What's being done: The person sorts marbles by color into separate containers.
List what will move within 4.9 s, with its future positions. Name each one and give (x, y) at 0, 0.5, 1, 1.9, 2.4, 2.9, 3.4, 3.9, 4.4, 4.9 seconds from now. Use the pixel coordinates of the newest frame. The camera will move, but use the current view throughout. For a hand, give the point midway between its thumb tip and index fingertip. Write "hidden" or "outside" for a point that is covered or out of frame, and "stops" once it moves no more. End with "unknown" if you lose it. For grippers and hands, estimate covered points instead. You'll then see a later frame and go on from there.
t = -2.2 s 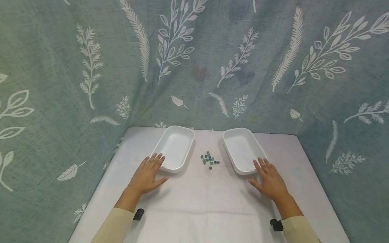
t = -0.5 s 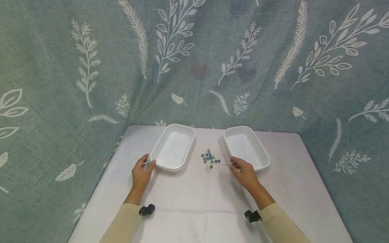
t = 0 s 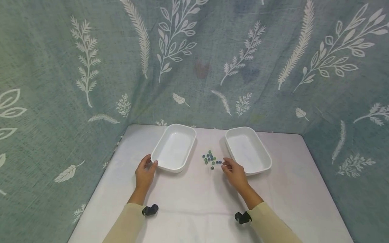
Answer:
blue glass marble: (220, 162) (220, 162) (220, 162) (220, 162) (220, 163) (217, 158) (210, 149) (205, 141) (200, 141) (196, 138)
right hand: (216, 162) (215, 162) (214, 161) (213, 161) (213, 162) (209, 156) (202, 148) (197, 140) (192, 140) (188, 138)

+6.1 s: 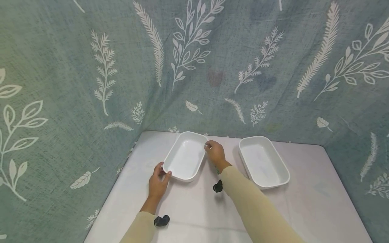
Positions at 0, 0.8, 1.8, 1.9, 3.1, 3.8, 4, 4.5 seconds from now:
blue glass marble: (206, 146) (195, 166) stops
right hand: (198, 145) (212, 148) (222, 166) (222, 169) (222, 171) (222, 171) (222, 171) (219, 166)

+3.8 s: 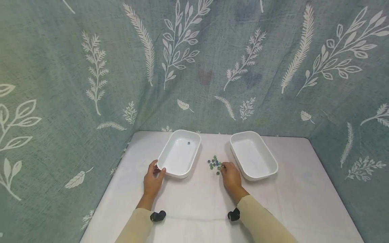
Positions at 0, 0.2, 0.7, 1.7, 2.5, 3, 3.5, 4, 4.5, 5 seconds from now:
blue glass marble: (223, 167) (223, 167) (221, 164) (207, 153) (199, 145) (196, 142) (196, 139) (188, 139) stops
right hand: (214, 166) (214, 166) (211, 162) (199, 152) (192, 149) (190, 146) (191, 144) (192, 146) (200, 149) (211, 155)

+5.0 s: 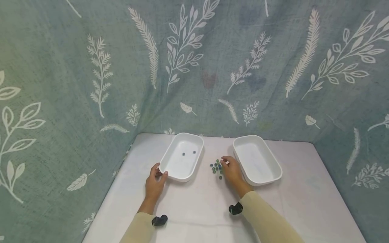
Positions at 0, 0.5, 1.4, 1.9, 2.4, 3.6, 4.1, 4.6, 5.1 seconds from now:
blue-green glass marble: (219, 167) (219, 167) (220, 167) (220, 167) (220, 166) (213, 166) (207, 166) (201, 168) (196, 170)
right hand: (214, 159) (214, 165) (213, 166) (213, 167) (213, 166) (205, 162) (199, 163) (193, 167) (188, 170)

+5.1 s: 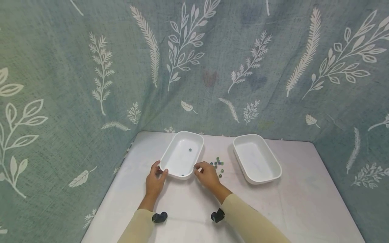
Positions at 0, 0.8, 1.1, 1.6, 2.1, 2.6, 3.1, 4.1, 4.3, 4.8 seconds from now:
blue-green glass marble: (196, 167) (190, 169) (198, 146) stops
right hand: (188, 168) (183, 170) (183, 170) (186, 170) (198, 168) (211, 163) stops

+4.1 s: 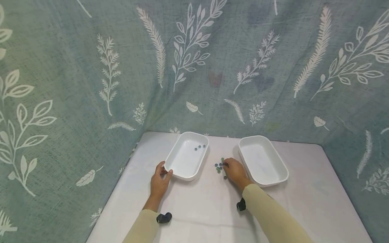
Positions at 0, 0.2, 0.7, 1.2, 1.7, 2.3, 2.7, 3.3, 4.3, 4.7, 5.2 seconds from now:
blue glass marble: (224, 164) (224, 164) (224, 165) (217, 168) (209, 171) (204, 173) (200, 173) (199, 171) (193, 162) stops
right hand: (216, 164) (216, 164) (216, 164) (208, 166) (200, 169) (194, 171) (191, 170) (189, 170) (189, 171) (193, 171) (210, 165)

